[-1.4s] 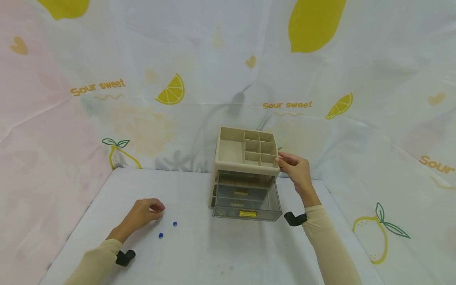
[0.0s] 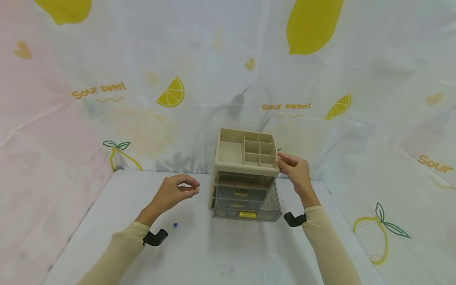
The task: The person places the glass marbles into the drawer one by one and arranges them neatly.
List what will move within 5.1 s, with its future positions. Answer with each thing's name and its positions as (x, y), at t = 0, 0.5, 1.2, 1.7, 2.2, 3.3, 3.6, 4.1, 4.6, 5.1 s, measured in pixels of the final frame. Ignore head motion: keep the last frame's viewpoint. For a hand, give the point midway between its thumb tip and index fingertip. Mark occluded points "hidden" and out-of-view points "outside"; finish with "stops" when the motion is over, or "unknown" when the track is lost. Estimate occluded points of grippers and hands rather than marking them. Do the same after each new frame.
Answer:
clear glass marble: (198, 189) (210, 185) (227, 186) (236, 190) (246, 196) hidden hidden hidden hidden hidden
left hand: (193, 190) (204, 188) (222, 189) (232, 193) (244, 199) (253, 210) (251, 212) (251, 211) (253, 209) (254, 201)

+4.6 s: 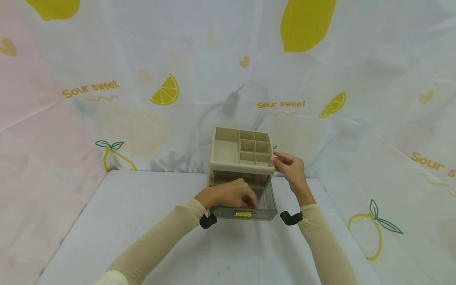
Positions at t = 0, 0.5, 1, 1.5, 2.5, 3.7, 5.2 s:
left hand: (250, 210) (250, 202) (242, 198) (228, 191) (182, 199) (159, 233) (159, 238)

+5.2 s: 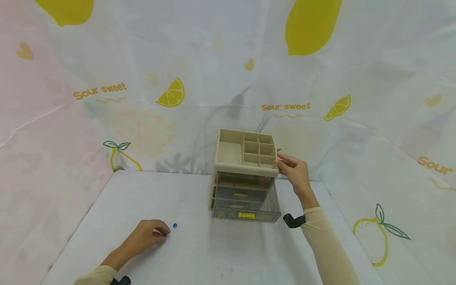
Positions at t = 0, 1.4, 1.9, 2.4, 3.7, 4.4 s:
blue glass marble: (165, 235) (177, 218) (183, 208) (197, 191) (226, 182) (241, 187)
left hand: (163, 238) (174, 220) (179, 210) (193, 193) (221, 185) (238, 189)

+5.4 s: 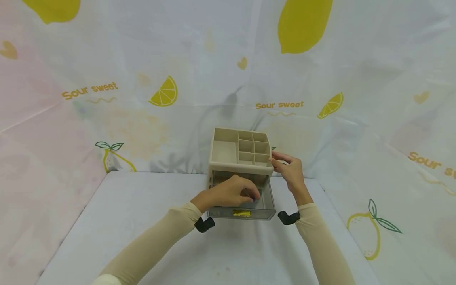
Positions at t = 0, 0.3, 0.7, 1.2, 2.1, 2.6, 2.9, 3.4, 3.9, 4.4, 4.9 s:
left hand: (251, 202) (255, 208) (256, 211) (252, 210) (251, 212) (250, 209) (244, 207) (233, 202) (211, 191) (180, 197) (171, 215)

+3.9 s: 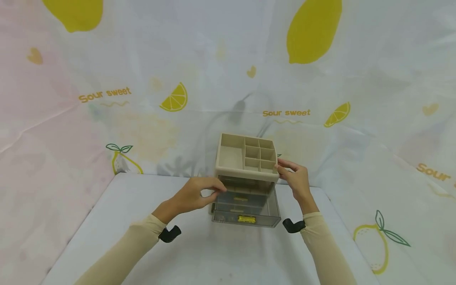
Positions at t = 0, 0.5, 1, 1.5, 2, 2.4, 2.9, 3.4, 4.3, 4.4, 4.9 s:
blue and clear glass marble: hidden (175, 228) (175, 228) (175, 228) (175, 228) (175, 229) (177, 228) (179, 228) (183, 211) (185, 209) (195, 192)
left hand: (218, 194) (186, 200) (176, 217) (173, 226) (172, 229) (172, 231) (173, 230) (174, 230) (180, 214) (182, 211) (192, 195)

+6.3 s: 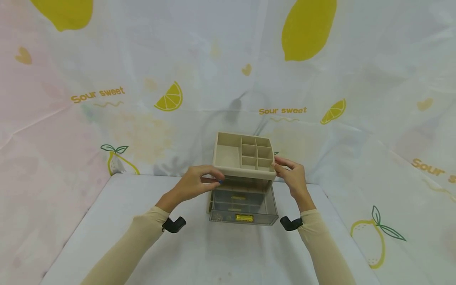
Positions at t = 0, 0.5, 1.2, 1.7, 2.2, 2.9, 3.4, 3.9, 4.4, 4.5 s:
blue and clear glass marble: (220, 180) (236, 187) (253, 197) (260, 203) (261, 211) hidden hidden hidden hidden hidden
left hand: (216, 183) (233, 189) (250, 200) (259, 206) (259, 213) (256, 216) (256, 216) (257, 214) (259, 195) (257, 191)

